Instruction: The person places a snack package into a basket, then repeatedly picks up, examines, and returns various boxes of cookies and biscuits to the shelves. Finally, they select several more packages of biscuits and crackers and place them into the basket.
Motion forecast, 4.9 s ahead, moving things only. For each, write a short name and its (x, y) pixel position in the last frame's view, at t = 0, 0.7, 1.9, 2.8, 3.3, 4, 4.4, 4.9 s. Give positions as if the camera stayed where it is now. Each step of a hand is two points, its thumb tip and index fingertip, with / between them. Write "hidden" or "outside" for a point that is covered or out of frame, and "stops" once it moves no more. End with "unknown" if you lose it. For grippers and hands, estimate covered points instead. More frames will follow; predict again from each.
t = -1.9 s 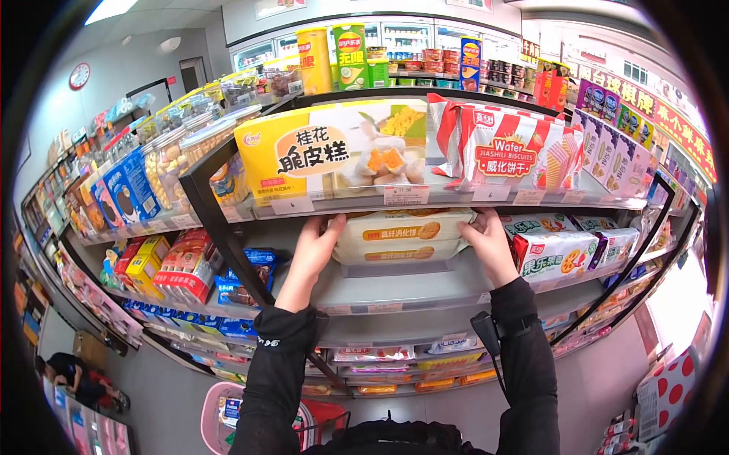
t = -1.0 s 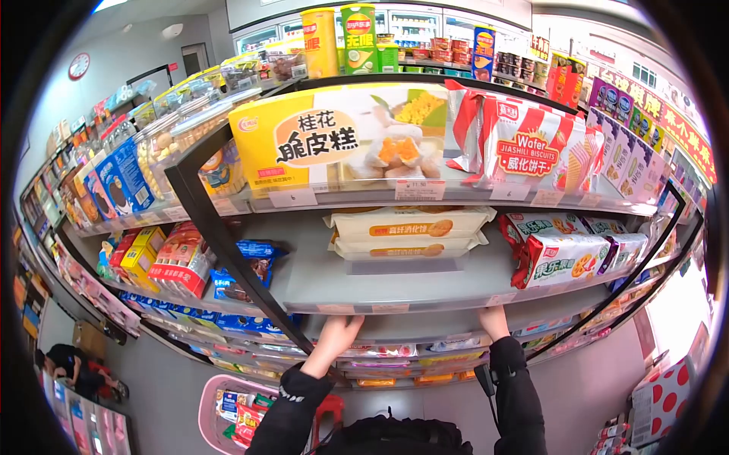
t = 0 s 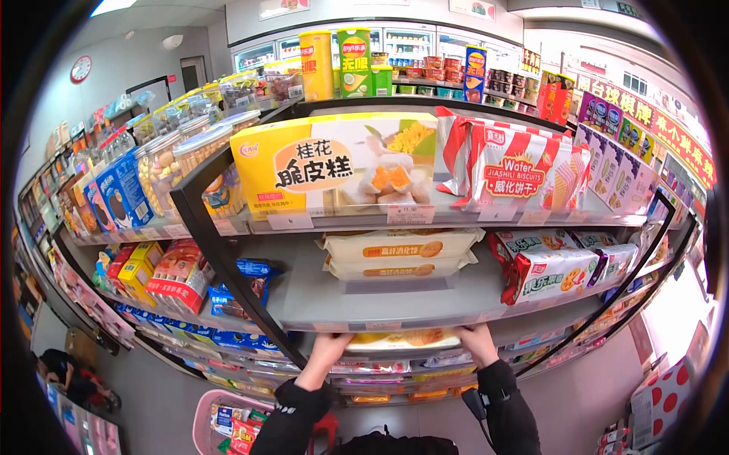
cream and yellow digestive biscuit pack: (401, 339) (406, 317) (401, 288) stops
red and white strawberry pastry pack: (246, 433) (246, 433) (246, 433) (246, 433) (246, 433) (246, 433) (260, 440) (250, 443)
left hand: (352, 327)/(348, 320) (324, 341)/(317, 320) (349, 383)/(354, 373) (424, 452)/(425, 442) outside outside/(251, 453) (239, 434)/(236, 431) (230, 437)/(230, 437)
right hand: (454, 329)/(453, 323) (488, 332)/(487, 322) (440, 388)/(442, 372) outside/(487, 449) outside outside (280, 453)/(288, 451) (276, 453)/(281, 454)

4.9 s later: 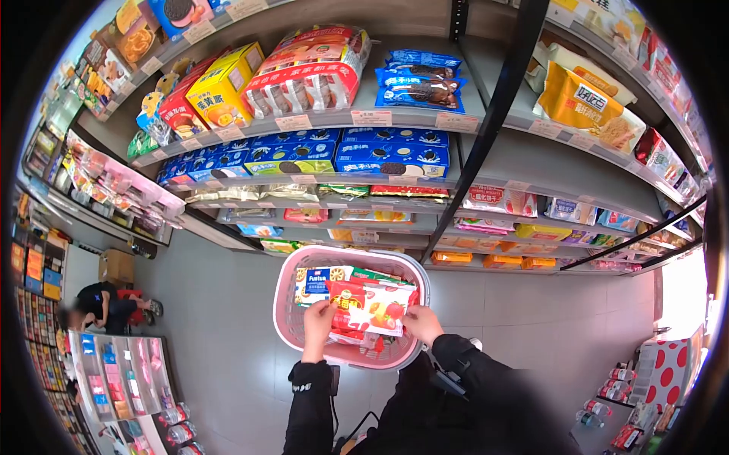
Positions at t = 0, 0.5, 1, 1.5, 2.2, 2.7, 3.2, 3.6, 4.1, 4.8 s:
red and white strawberry pastry pack: (369, 308) (469, 306) (620, 316) (630, 286) (646, 222) (656, 208) hidden hidden hidden (652, 197)
left hand: (336, 306)/(334, 306) (423, 318)/(416, 319) (598, 307)/(592, 305) (615, 275)/(609, 274) (631, 213)/(628, 211) (647, 200)/(642, 194) (635, 199)/(628, 194) (647, 204)/(642, 199) (642, 219)/(636, 215) (558, 296)/(555, 288)
right hand: (403, 317)/(405, 318) (516, 315)/(513, 309) (634, 335)/(631, 331) (640, 307)/(637, 306) (657, 241)/(655, 241) (665, 209)/(664, 205) (655, 207)/(656, 201) (665, 221)/(669, 212) (657, 236)/(657, 231) (610, 307)/(607, 296)

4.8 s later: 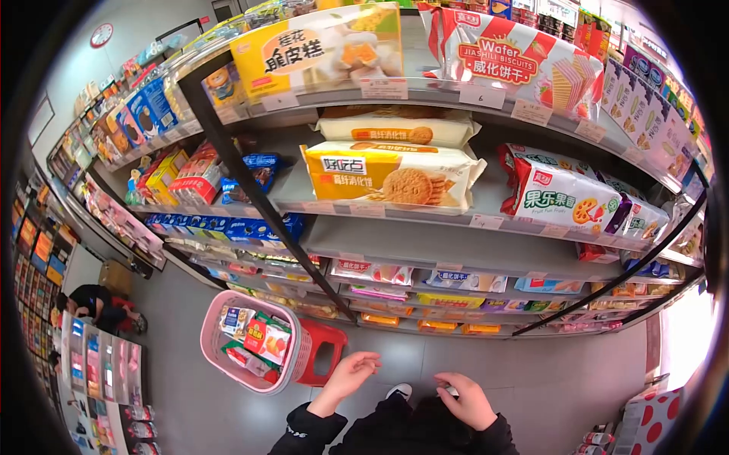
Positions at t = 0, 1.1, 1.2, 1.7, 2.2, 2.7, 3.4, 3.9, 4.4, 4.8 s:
red and white strawberry pastry pack: (251, 363) (251, 363) (251, 363) (244, 361) (254, 367) (228, 355) (320, 384) (488, 395) (523, 354) (550, 303)
left hand: (373, 365)/(379, 357) (331, 415)/(338, 407) (305, 403)/(312, 396) (231, 361)/(229, 345) (240, 367)/(246, 354) (214, 351)/(221, 340) (279, 336)/(304, 352) (435, 418)/(449, 399) (480, 359)/(486, 346) (513, 298)/(517, 297)
right hand: (442, 391)/(439, 379) (416, 431)/(413, 422) (388, 420)/(385, 412) (254, 374)/(258, 371) (265, 376)/(268, 374) (237, 371)/(247, 349) (319, 400)/(327, 386) (486, 419)/(491, 402) (539, 394)/(543, 373) (567, 345)/(581, 330)

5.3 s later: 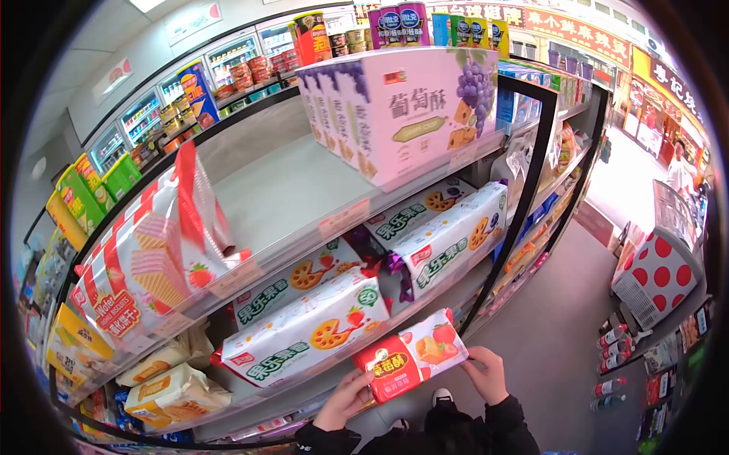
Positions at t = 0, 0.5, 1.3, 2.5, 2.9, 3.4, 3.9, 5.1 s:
red and white strawberry pastry pack: (411, 356) (427, 304) hidden hidden hidden (428, 294) stops
left hand: (369, 374)/(380, 368) (390, 321)/(389, 310) (414, 300)/(404, 290) (329, 412)/(330, 400) outside/(302, 454) outside outside outside
right hand: (462, 364)/(464, 353) (479, 270)/(478, 266) (476, 270)/(473, 256) (406, 383)/(399, 377) (371, 442)/(367, 435) outside outside outside

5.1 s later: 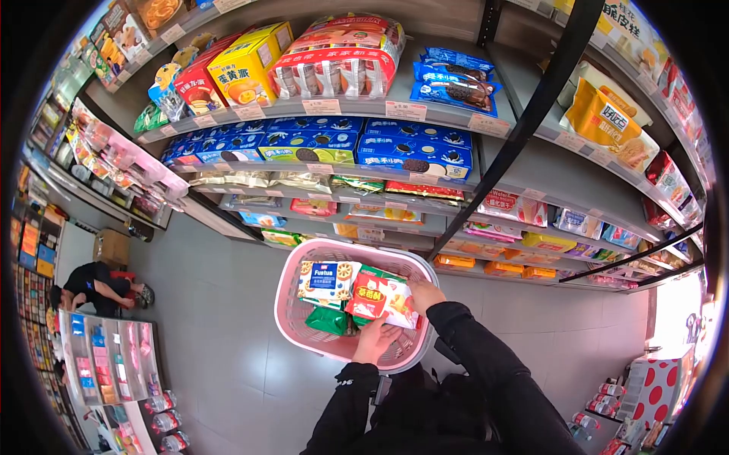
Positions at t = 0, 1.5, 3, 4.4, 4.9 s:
red and white strawberry pastry pack: (384, 299) (570, 326) (649, 253) (666, 239) (662, 230)
left hand: (384, 315)/(389, 314) (556, 341)/(554, 314) (649, 245)/(642, 243) (662, 246)/(661, 231) (654, 232)/(654, 226)
right hand: (411, 300)/(409, 283) (592, 352)/(591, 323) (661, 288)/(652, 280) (670, 252)/(669, 250) (671, 243)/(671, 240)

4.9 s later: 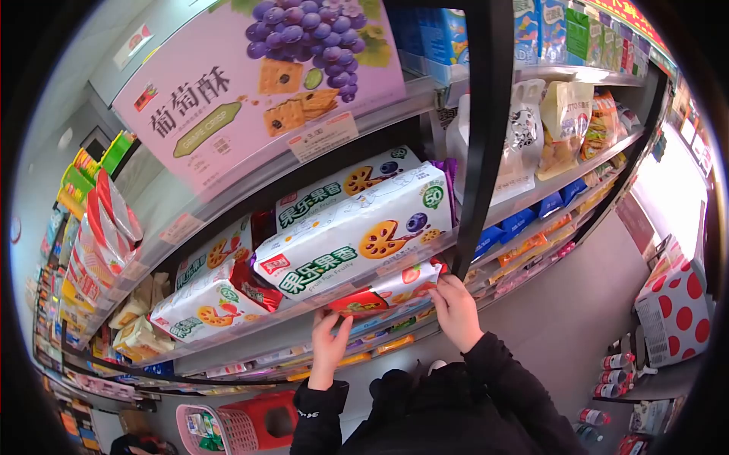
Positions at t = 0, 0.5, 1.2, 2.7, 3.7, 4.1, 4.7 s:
left hand: (350, 319)/(346, 309) (352, 310)/(347, 306) (359, 328)/(342, 304) (277, 436)/(279, 428) outside/(223, 454) (202, 448)/(202, 443) (201, 431)/(208, 431)
right hand: (433, 294)/(434, 285) (434, 287)/(431, 264) (425, 305)/(440, 268) outside/(322, 454) outside (209, 454)/(210, 450) (197, 448)/(199, 444)

